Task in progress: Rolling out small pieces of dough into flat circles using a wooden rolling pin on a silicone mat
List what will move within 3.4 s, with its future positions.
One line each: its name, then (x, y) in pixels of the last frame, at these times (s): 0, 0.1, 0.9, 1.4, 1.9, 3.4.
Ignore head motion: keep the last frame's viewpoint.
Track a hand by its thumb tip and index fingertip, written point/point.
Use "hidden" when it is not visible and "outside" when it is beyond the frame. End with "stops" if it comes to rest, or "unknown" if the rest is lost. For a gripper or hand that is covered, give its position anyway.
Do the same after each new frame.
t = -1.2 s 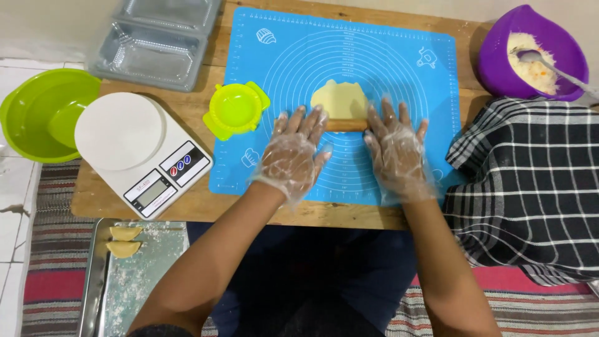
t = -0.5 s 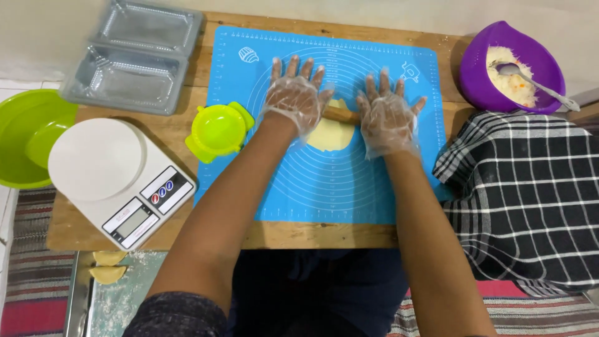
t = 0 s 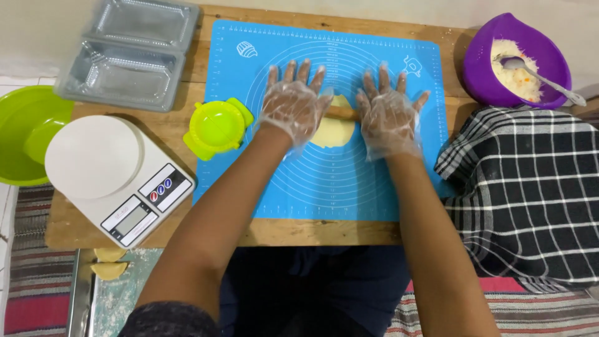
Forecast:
wooden rolling pin: (341, 112) (340, 120) (330, 107) (327, 99) (328, 134) (448, 78)
left hand: (331, 94)/(322, 65) (327, 118)/(318, 86) (315, 90)/(295, 67) (314, 69)/(297, 43) (314, 151)/(305, 120) (301, 102)/(298, 104)
right hand: (359, 96)/(368, 69) (358, 109)/(365, 86) (345, 82)/(353, 60) (341, 69)/(351, 41) (347, 140)/(355, 114) (428, 135)/(430, 122)

